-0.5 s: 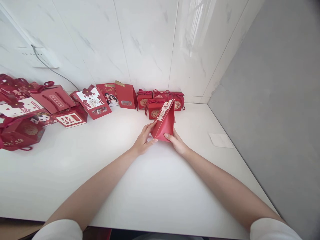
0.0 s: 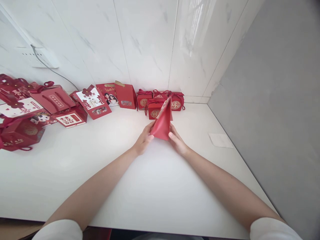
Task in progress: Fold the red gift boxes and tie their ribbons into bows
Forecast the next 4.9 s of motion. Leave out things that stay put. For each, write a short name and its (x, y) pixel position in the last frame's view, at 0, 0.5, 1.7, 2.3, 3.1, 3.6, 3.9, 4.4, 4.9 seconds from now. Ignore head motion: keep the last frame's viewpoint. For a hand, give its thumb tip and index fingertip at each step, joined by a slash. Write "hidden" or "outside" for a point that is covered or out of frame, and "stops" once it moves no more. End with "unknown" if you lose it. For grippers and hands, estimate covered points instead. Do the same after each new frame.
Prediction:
red gift box with white card and window: (162, 121) (158, 116) (150, 128) (149, 128) (155, 125) (154, 123) (148, 129) (149, 125) (158, 121)
left hand: (151, 134)/(155, 122) (149, 127)/(151, 121) (145, 125)/(134, 106) (144, 125)/(137, 111) (146, 131)/(147, 125) (144, 125)/(147, 121) (141, 121)/(147, 124) (136, 120)/(141, 119) (148, 136)/(145, 115)
right hand: (168, 131)/(166, 120) (169, 129)/(166, 120) (160, 140)/(161, 121) (160, 139)/(160, 122) (168, 129)/(164, 123) (166, 131)/(165, 123) (157, 152)/(156, 128) (159, 146)/(157, 125) (168, 130)/(162, 123)

